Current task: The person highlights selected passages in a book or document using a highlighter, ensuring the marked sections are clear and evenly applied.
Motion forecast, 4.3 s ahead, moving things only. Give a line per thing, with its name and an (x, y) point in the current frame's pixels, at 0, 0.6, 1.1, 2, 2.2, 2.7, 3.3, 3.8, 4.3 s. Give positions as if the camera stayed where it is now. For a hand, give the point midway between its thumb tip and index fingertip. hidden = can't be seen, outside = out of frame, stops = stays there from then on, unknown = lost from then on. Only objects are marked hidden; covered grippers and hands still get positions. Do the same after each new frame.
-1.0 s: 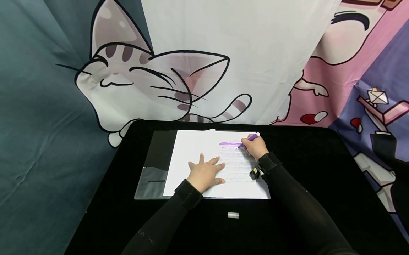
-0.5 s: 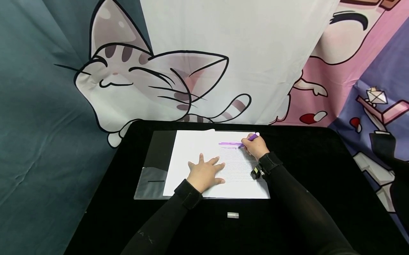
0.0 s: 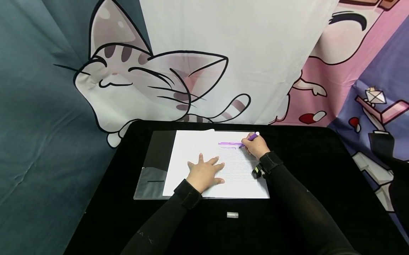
purple highlighter: (250, 140) (250, 140) (250, 140) (253, 139) (253, 139) (254, 139) (256, 139) (258, 139) (260, 139)
right hand: (240, 143) (240, 144) (241, 144) (243, 144) (244, 143) (245, 144) (246, 143) stops

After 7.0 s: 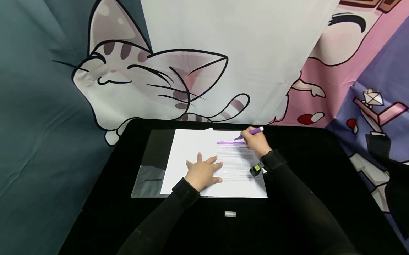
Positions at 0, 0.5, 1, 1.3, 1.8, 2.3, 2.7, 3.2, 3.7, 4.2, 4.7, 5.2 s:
purple highlighter: (251, 132) (229, 139) (227, 139) (227, 139) (228, 139) (230, 139) (231, 139) (232, 139) (235, 138) (235, 138) stops
right hand: (238, 136) (219, 142) (218, 142) (217, 143) (218, 142) (220, 142) (221, 143) (222, 142) (225, 143) stops

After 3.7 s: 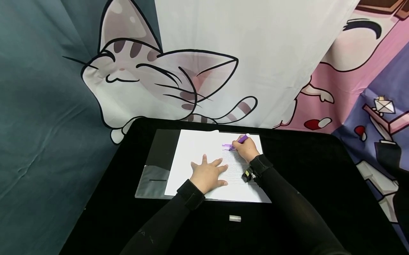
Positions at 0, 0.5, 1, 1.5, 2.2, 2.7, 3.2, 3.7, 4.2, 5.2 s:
purple highlighter: (241, 141) (242, 141) (243, 141) (245, 141) (247, 141) (248, 141) (250, 141) (251, 140) (253, 141) (255, 142)
right hand: (231, 145) (231, 145) (232, 145) (234, 145) (236, 145) (237, 145) (239, 146) (241, 146) stops

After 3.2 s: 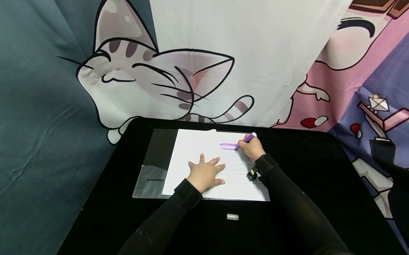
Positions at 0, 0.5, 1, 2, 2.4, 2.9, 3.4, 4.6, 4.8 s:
purple highlighter: (247, 140) (248, 139) (250, 140) (252, 140) (253, 140) (254, 140) (256, 141) (260, 140) (260, 140)
right hand: (236, 145) (238, 145) (239, 145) (240, 145) (243, 145) (244, 145) (246, 145) (249, 145) (250, 145)

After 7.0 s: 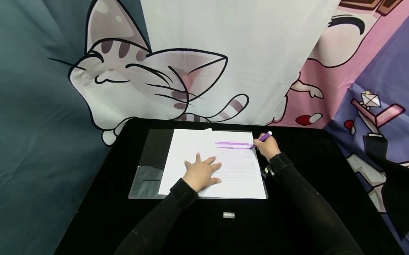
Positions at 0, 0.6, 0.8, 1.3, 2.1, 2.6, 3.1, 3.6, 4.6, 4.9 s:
purple highlighter: (263, 139) (262, 136) (250, 138) (229, 141) (228, 141) (226, 141) (226, 142) (228, 142) (231, 141) (232, 141)
right hand: (252, 143) (248, 136) (235, 139) (217, 144) (217, 144) (216, 145) (216, 146) (218, 145) (220, 145) (222, 145)

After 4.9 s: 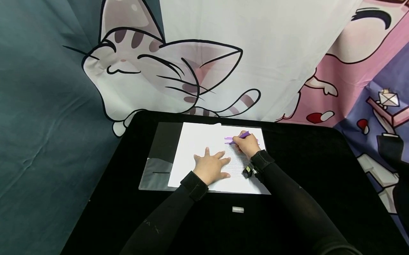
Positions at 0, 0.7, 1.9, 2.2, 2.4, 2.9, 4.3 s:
purple highlighter: (242, 137) (244, 137) (246, 137) (247, 137) (248, 137) (249, 137) (253, 137)
right hand: (231, 141) (233, 140) (236, 141) (236, 141) (237, 141) (238, 141) (242, 141)

